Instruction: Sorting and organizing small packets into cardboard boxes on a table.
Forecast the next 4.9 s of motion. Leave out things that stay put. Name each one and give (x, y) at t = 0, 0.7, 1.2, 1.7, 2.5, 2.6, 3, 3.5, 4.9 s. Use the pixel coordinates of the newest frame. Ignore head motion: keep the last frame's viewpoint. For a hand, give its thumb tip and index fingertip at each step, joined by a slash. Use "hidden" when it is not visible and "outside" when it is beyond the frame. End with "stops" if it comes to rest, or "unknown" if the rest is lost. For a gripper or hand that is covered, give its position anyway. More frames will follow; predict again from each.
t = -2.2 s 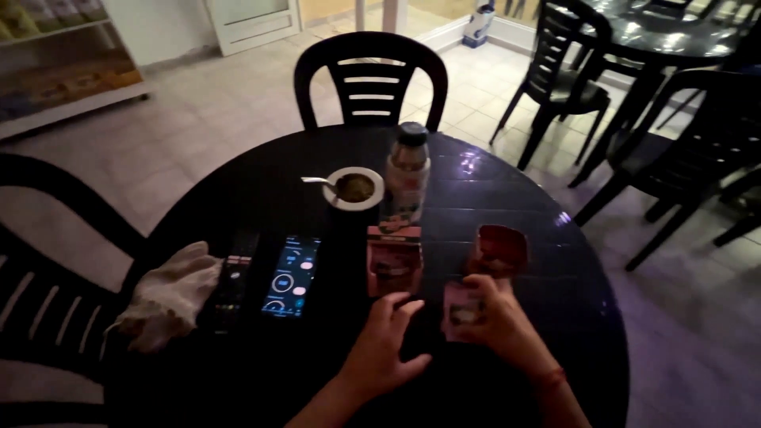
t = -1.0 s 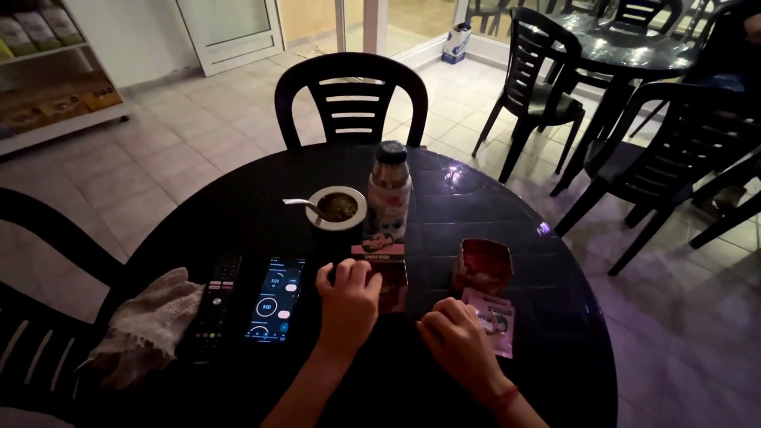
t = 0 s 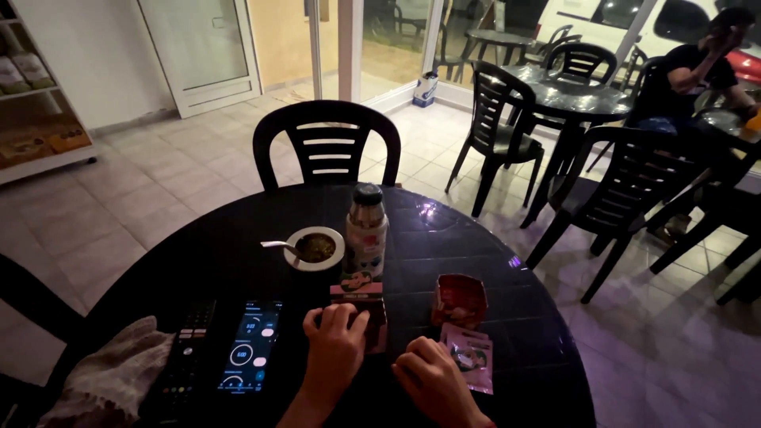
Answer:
pink packet with green logo: hidden hidden hidden hidden (370, 333) (380, 343) (395, 339) (369, 351) (377, 345)
left hand: (362, 333)/(365, 314) (362, 337)/(367, 314) (360, 336)/(365, 312) (354, 333)/(359, 326) (367, 317)/(365, 312) (380, 325)/(376, 319) (390, 324)/(382, 310) (364, 366)/(354, 347) (351, 378)/(355, 363)
right hand: (393, 367)/(399, 368) (392, 369)/(399, 369) (393, 365)/(402, 368) (393, 367)/(399, 366) (397, 370)/(398, 341) (399, 370)/(399, 336) (411, 354)/(405, 354) (395, 373)/(389, 363) (411, 365)/(402, 370)

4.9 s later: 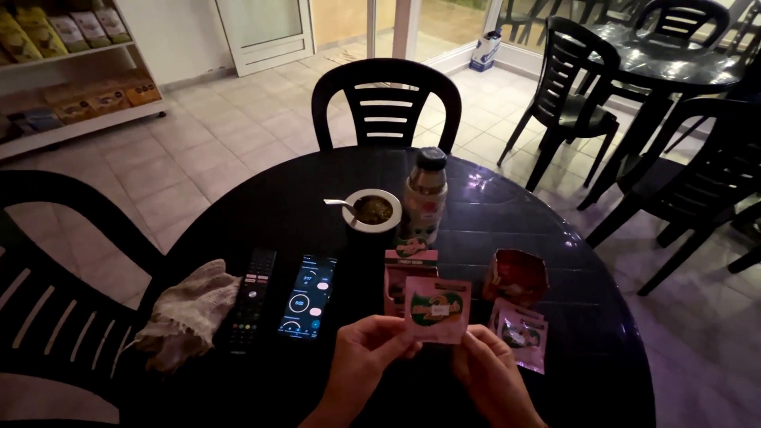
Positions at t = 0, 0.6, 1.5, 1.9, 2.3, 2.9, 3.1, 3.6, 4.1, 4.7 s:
pink packet with green logo: (436, 310) (436, 308) (422, 315) (431, 322) (418, 323) (417, 326) (418, 329) (417, 334) (427, 333) (426, 308)
left hand: (412, 338)/(415, 324) (414, 340)/(414, 329) (413, 332)/(422, 328) (428, 341)/(426, 337) (421, 342)/(426, 333) (413, 334)/(420, 343) (424, 340)/(429, 334) (415, 330)/(428, 336) (432, 349)/(432, 343) (405, 324)/(422, 340)
right hand: (467, 333)/(457, 337) (469, 331)/(463, 334) (439, 343)/(451, 327) (445, 338)/(440, 337) (440, 335)/(426, 336) (439, 334)/(425, 342) (438, 335)/(429, 347) (430, 343)/(433, 356) (441, 338)/(431, 350) (443, 324)/(438, 344)

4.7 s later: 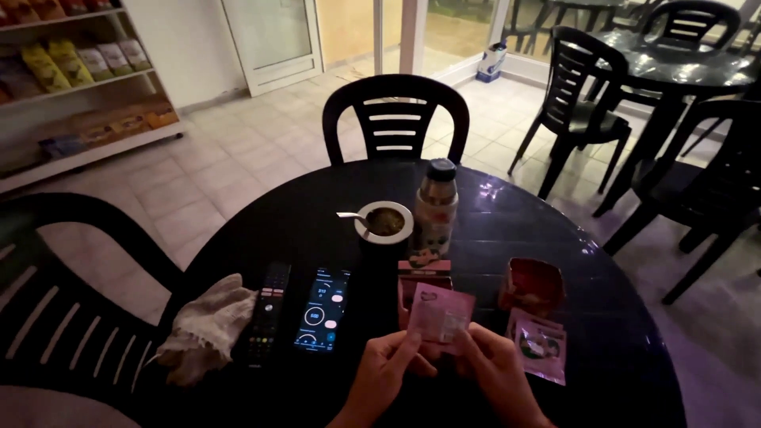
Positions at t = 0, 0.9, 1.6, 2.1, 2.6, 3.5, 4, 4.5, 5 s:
left hand: (419, 334)/(436, 351) (428, 344)/(435, 335) (422, 347)/(426, 328) (422, 346)/(425, 331) (421, 344)/(423, 333) (422, 345)/(422, 337) (425, 348)/(425, 340) stops
right hand: (457, 334)/(453, 355) (479, 337)/(470, 350) (473, 335)/(466, 328) (477, 335)/(466, 327) (473, 341)/(469, 331) (473, 340)/(469, 331) (467, 342)/(468, 332) (470, 342)/(470, 331) (475, 342)/(471, 332)

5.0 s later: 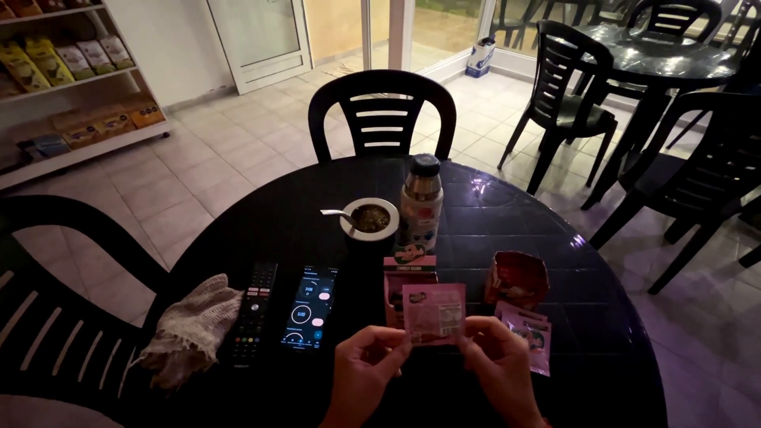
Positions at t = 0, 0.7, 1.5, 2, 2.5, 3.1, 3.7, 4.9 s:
pink packet with green logo: (434, 314) (438, 318) (436, 318) (438, 320) (429, 313) (420, 330) (419, 322) (474, 326)
left hand: (409, 346)/(409, 338) (410, 346)/(409, 341) (408, 347)/(408, 339) (409, 348)/(410, 340) (406, 344)/(398, 333) (405, 341)/(414, 337) (402, 341)/(403, 319) (420, 351)/(421, 338)
right hand: (458, 337)/(455, 327) (453, 340)/(451, 330) (450, 345)/(448, 328) (453, 343)/(445, 333) (455, 336)/(449, 334) (430, 359)/(434, 351) (442, 345)/(439, 329) (483, 336)/(479, 335)

